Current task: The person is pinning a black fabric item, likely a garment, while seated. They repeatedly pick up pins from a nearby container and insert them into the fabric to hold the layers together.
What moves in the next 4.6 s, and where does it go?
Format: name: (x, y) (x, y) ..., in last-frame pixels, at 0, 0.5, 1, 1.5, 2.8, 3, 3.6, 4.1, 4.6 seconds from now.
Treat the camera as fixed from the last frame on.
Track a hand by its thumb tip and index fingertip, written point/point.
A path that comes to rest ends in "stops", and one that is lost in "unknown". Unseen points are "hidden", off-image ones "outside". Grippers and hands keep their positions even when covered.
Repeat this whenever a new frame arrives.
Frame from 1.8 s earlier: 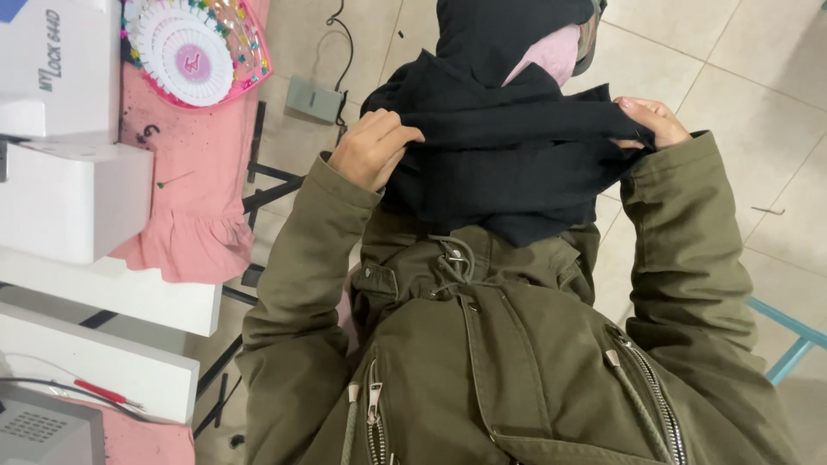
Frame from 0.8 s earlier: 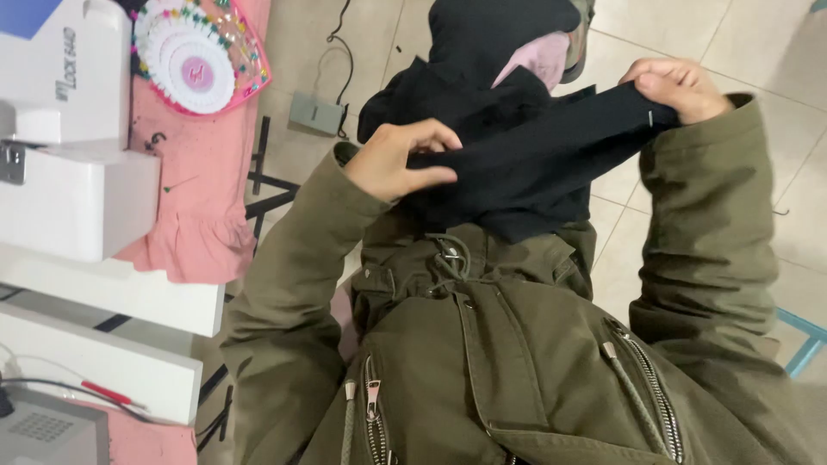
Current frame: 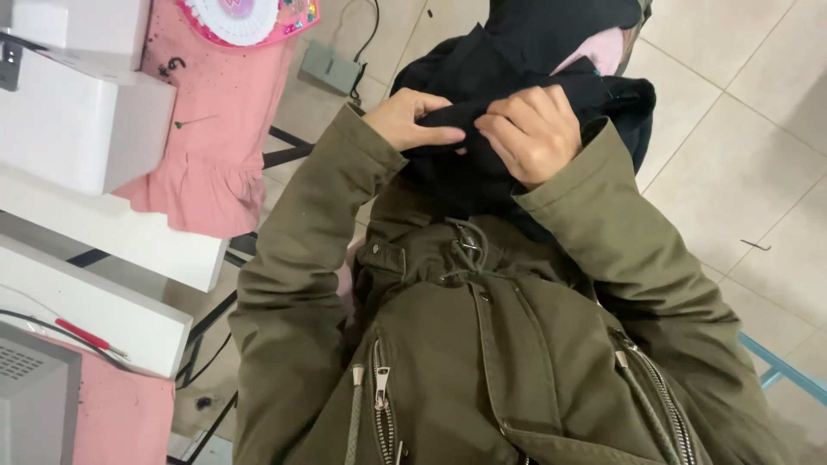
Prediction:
black fabric garment: (485, 142) (487, 120) (512, 155) (504, 145) (500, 159) (494, 169) (499, 174) (522, 138) (518, 139)
left hand: (459, 138)/(466, 132) (461, 146)/(467, 132) (480, 148)/(479, 116) (474, 140)/(473, 111) (470, 123)/(464, 93) (465, 129)/(459, 100) (485, 125)/(480, 99) (485, 134)/(486, 117) (494, 135)/(481, 109)
right hand: (489, 135)/(484, 123) (485, 153)/(476, 140) outside outside (289, 99)/(258, 90) (292, 80)/(260, 72) (333, 56)/(299, 51) (526, 95)/(508, 91) (523, 124)/(505, 104)

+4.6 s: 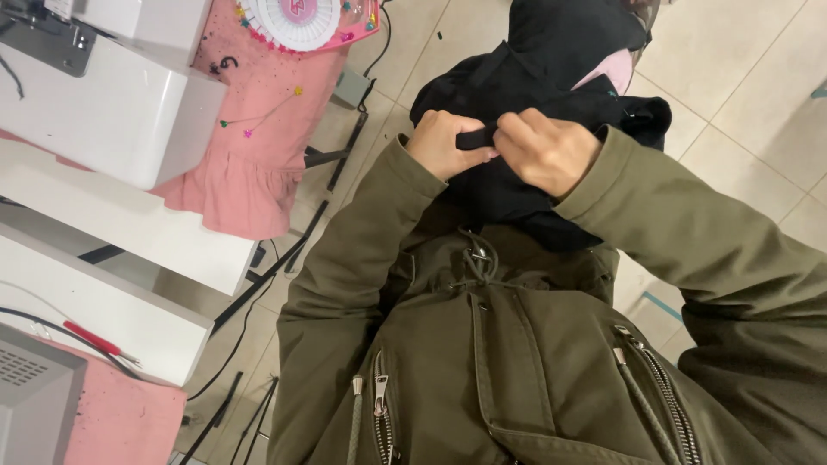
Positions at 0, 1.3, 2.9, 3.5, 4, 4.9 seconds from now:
black fabric garment: (517, 161) (534, 169) (558, 168) (548, 159) stops
silver sewing pin: hidden (511, 156) hidden (704, 210) (719, 220) (795, 224)
left hand: (494, 157)/(482, 132) (500, 181)/(499, 158) (402, 211)/(446, 167) (482, 148)/(483, 126) (462, 133)/(459, 125) (439, 146)/(455, 135)
right hand: (522, 148)/(507, 129) (533, 144)/(513, 134) outside (729, 189)/(700, 195) (738, 202)/(720, 211) (789, 188)/(762, 200)

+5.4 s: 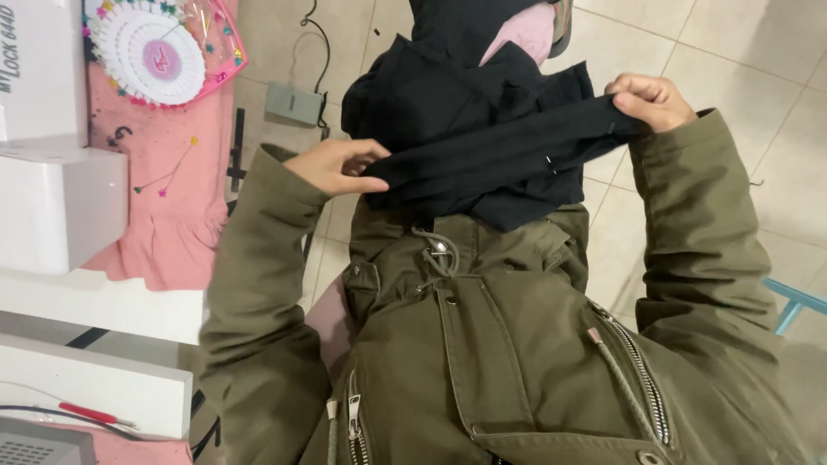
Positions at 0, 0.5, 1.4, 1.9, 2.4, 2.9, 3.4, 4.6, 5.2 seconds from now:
black fabric garment: (485, 142) (497, 135) (490, 129) (459, 58) (443, 48) (500, 145) (483, 135) stops
yellow-headed pin: (186, 154) (186, 154) (186, 154) (186, 154) (257, 122) (341, 83) (494, 138) stops
silver sewing pin: (611, 127) (606, 102) (607, 106) hidden hidden hidden (602, 97) (612, 93) (612, 92)
left hand: (385, 183)/(389, 169) (488, 134)/(472, 149) (481, 163)/(479, 140) (461, 132)/(457, 97) (418, 122)/(406, 79) (490, 155)/(488, 122) (476, 167)/(475, 139) (473, 148)/(473, 145) (476, 164)/(472, 143)
right hand: (619, 98)/(611, 103) (516, 160)/(516, 151) (511, 162)/(509, 152) (252, 137)/(230, 126) (252, 113)/(230, 104) (377, 78)/(374, 64) (528, 139)/(504, 133) (516, 148)/(504, 145) (524, 146)/(500, 139)

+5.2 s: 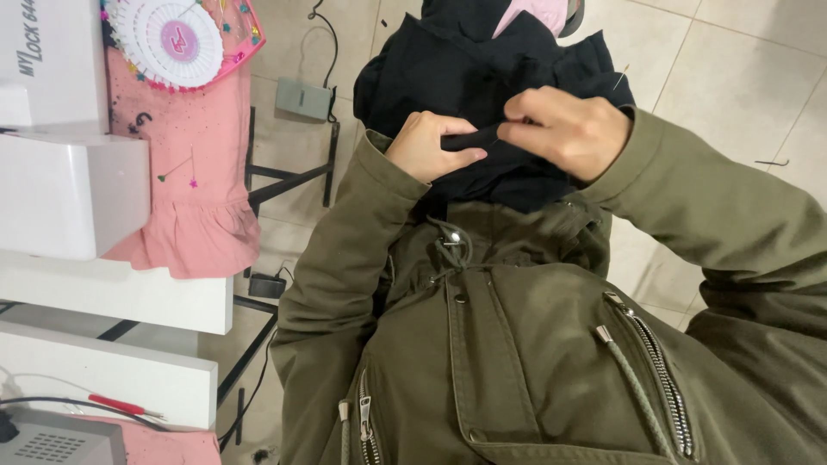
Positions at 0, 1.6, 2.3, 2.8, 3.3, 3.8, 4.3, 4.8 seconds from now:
black fabric garment: (488, 123) (493, 127) (490, 121) (485, 121) (491, 126) (494, 122) (494, 122) (465, 110)
yellow-headed pin: (499, 134) (495, 128) (582, 103) (650, 84) (677, 62) (690, 63) (648, 87) (601, 102)
silver sewing pin: (620, 78) (619, 76) hidden hidden hidden (575, 72) hidden hidden
left hand: (481, 157)/(477, 135) (487, 156)/(481, 128) (393, 189)/(412, 169) (376, 166)/(373, 151) (405, 150)/(391, 128) (373, 138)/(377, 141) (414, 166)/(416, 162) (413, 165)/(411, 148)
right hand: (530, 136)/(505, 130) (494, 111)/(488, 107) (691, 34)/(688, 28) (692, 46)/(668, 91) (721, 41)/(691, 102) (728, 38)/(699, 97) (684, 60)/(663, 98) (452, 175)/(445, 163)

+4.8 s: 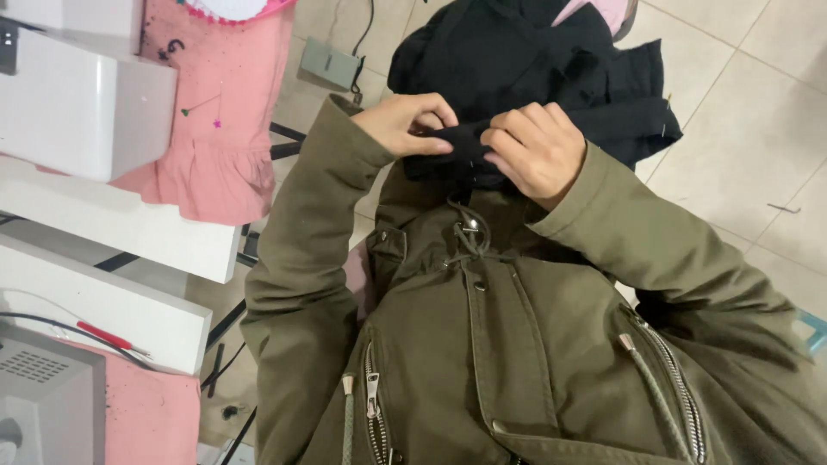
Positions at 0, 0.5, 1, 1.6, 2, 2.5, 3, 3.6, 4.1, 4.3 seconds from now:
black fabric garment: (517, 97) (511, 97) (522, 91) (487, 44) (503, 166) (497, 95) (506, 99) (505, 101) (512, 120) (515, 120)
pink-headed pin: (218, 110) (218, 110) (218, 110) (246, 97) (269, 86) (494, 129) (478, 144) (490, 140) (558, 124) (590, 118)
left hand: (450, 145)/(450, 128) (472, 126)/(451, 137) (478, 167)/(477, 140) (459, 134)/(450, 85) (462, 150)/(450, 89) (471, 171)/(462, 157) (469, 165)/(457, 154) (473, 171)/(476, 149) (480, 154)/(492, 173) (482, 153)/(492, 184)
right hand: (492, 162)/(490, 147) (502, 164)/(490, 151) (501, 173)/(494, 155) (259, 115)/(237, 107) (246, 105)/(235, 90) (498, 133)/(505, 125) (490, 141)/(498, 141) (500, 133)/(504, 128) (549, 135)/(554, 130) (579, 123)/(586, 120)

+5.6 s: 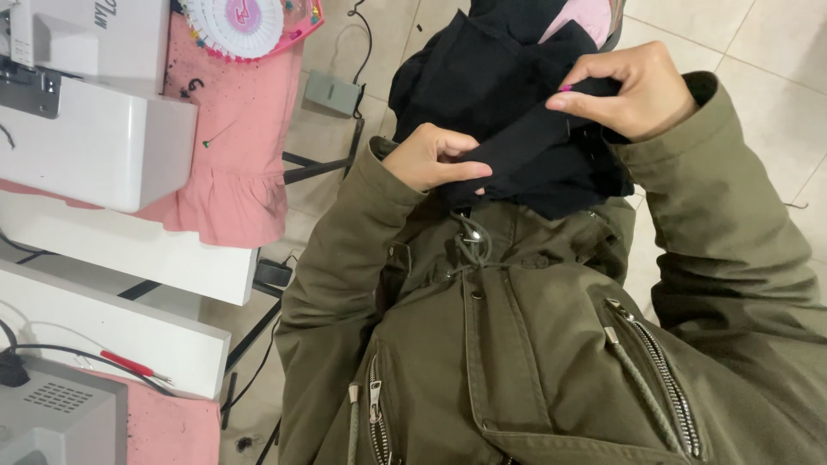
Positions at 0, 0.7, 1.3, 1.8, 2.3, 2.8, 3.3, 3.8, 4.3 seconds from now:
black fabric garment: (517, 123) (527, 63) (551, 58) (518, 148) (537, 135) (531, 163) (510, 141) (507, 136) (533, 151)
green-headed pin: (217, 136) hidden hidden (521, 112) (523, 124) (539, 99) (526, 80) (520, 52) hidden
pink-headed pin: (566, 98) hidden hidden hidden (522, 77) hidden hidden hidden (542, 80)
left hand: (484, 171)/(484, 172) (472, 81)/(474, 76) (481, 124)/(484, 115) (491, 158)/(500, 150) (512, 157)/(536, 117) (515, 153)/(526, 110) (516, 128)/(520, 91) (503, 111)/(523, 83) (467, 149)/(522, 94)
right hand: (555, 103)/(566, 95) (270, 118)/(253, 103) (273, 103)/(221, 76) (535, 105)/(536, 97) (540, 128)/(541, 122) (549, 98)/(551, 95) (538, 62)/(535, 60) (571, 14)/(534, 59) (584, 96)/(595, 71)

